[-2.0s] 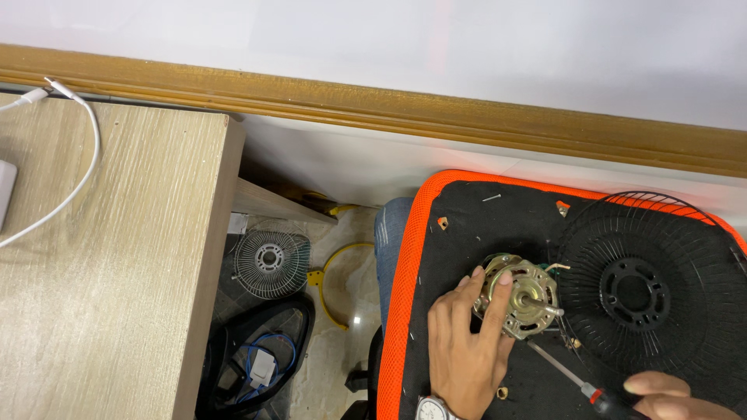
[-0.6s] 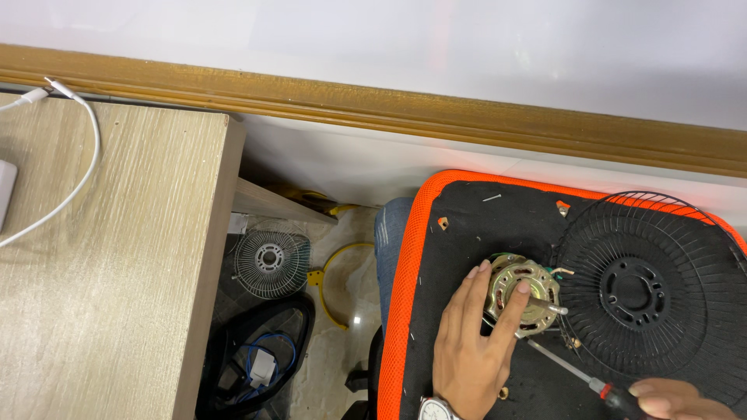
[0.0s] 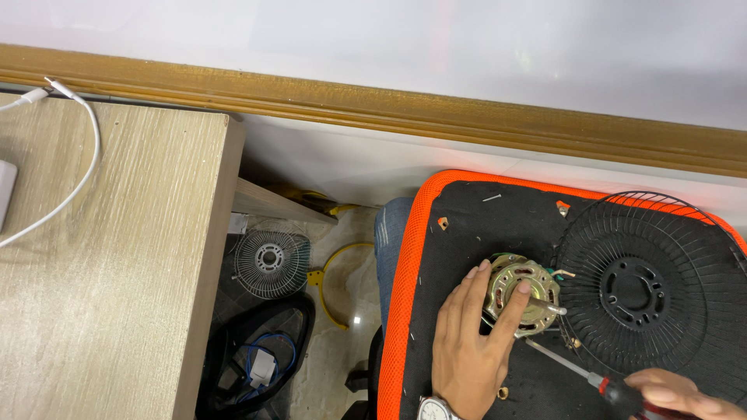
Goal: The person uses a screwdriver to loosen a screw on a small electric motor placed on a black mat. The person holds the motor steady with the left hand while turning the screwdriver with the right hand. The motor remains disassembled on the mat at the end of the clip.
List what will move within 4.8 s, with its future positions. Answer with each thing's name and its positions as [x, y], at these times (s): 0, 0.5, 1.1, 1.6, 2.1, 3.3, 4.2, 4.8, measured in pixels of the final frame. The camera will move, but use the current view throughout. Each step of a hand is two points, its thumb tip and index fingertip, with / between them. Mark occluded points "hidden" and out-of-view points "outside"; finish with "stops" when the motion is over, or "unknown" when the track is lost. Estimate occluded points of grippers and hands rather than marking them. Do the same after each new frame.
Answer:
right hand: [708, 418]/[707, 386] [700, 412]/[702, 382] [682, 418]/[697, 385] [703, 418]/[703, 385] [705, 418]/[703, 384] [692, 404]/[688, 372] [699, 404]/[696, 379] outside/[718, 394]

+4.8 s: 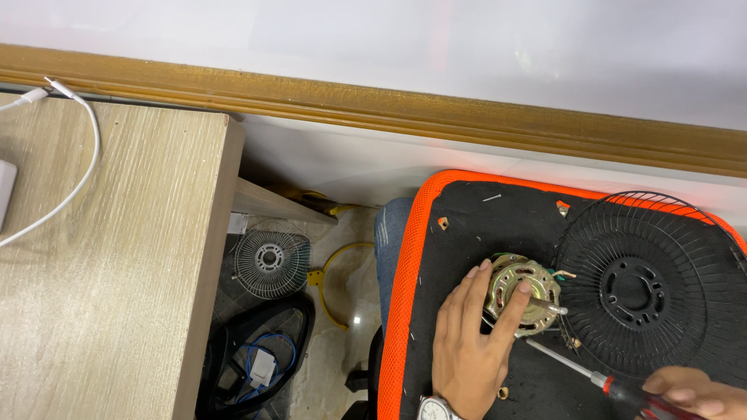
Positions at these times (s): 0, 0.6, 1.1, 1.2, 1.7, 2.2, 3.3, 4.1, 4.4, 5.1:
screwdriver with red and black handle: [606, 384] [605, 380] [600, 381] [603, 383] [598, 380] [597, 372] [614, 377] stops
left hand: [506, 325]/[526, 281] [508, 331]/[517, 280] [505, 323]/[523, 283] [503, 323]/[523, 281] [499, 324]/[523, 283] [496, 349]/[526, 283] [506, 335]/[522, 284] stops
right hand: outside/[719, 393] outside/[715, 396] outside/[710, 394] [714, 419]/[707, 392] [708, 414]/[700, 386] [708, 410]/[697, 381] [715, 405]/[694, 375] [691, 386]/[662, 368] [700, 412]/[693, 376] [721, 411]/[723, 387]

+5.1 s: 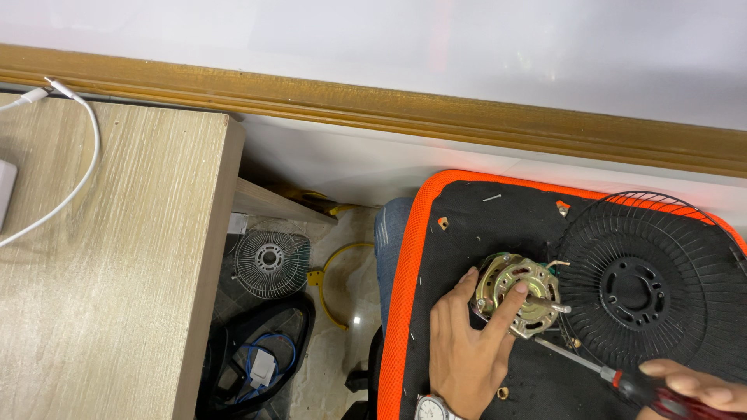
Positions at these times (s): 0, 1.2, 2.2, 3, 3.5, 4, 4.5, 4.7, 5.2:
right hand: [721, 411]/[722, 387] [715, 419]/[716, 388] outside/[715, 415] outside [715, 400]/[704, 407] [682, 395]/[676, 415] [659, 382]/[673, 392] [644, 384]/[644, 383] outside/[731, 405]

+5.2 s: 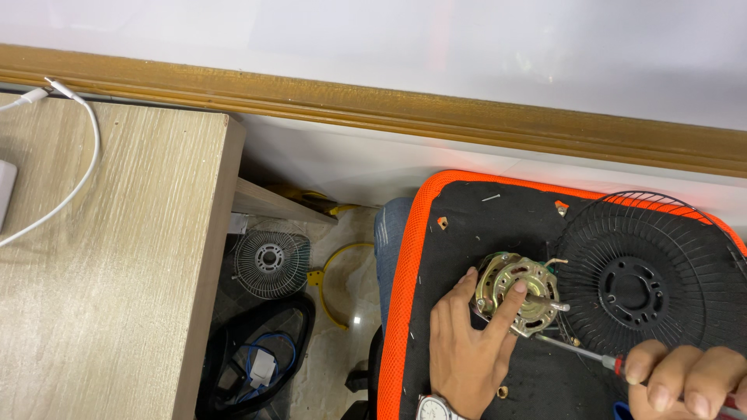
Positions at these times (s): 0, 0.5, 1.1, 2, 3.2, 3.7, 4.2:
right hand: outside/[731, 404] [733, 411]/[723, 413] [740, 405]/[728, 408] [685, 394]/[671, 392] [743, 414]/outside outside [650, 365]/[668, 377]

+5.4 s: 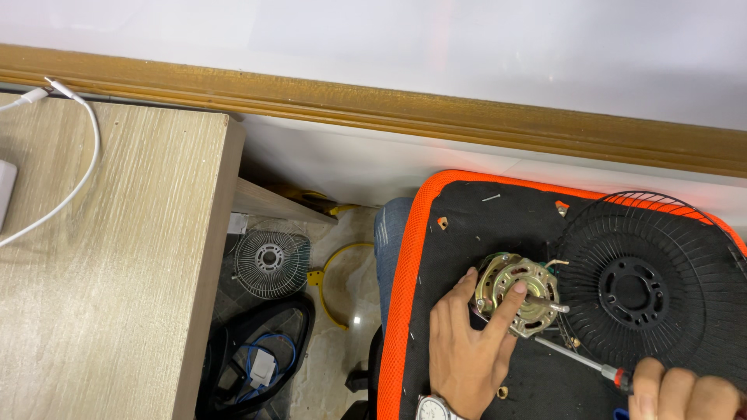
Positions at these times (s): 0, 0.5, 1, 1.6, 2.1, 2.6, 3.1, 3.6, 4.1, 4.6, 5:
right hand: [662, 374]/[678, 373] [656, 381]/[672, 388] [654, 373]/[667, 385] [649, 385]/[650, 393] [719, 417]/outside [729, 412]/outside [735, 414]/outside [738, 414]/outside [742, 416]/outside [733, 419]/outside [717, 398]/[709, 410]

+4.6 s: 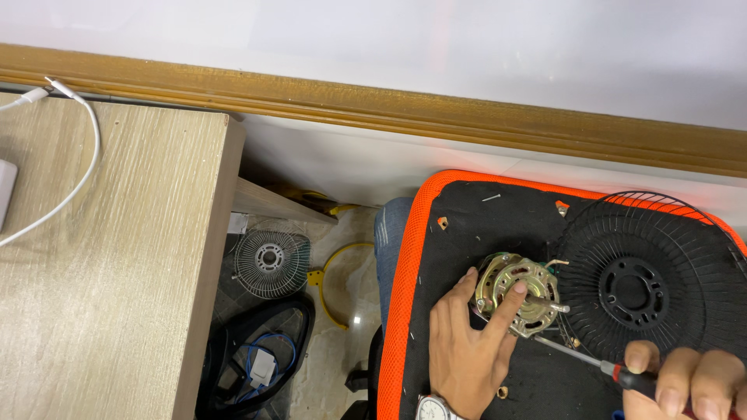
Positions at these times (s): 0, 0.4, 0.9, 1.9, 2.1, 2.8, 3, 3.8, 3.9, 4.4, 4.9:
right hand: [732, 418]/outside [716, 397]/[709, 409] [735, 405]/outside [726, 392]/outside [721, 406]/outside [732, 411]/outside [732, 412]/[724, 416] [667, 407]/outside [701, 412]/outside [720, 404]/[715, 412] [732, 412]/outside

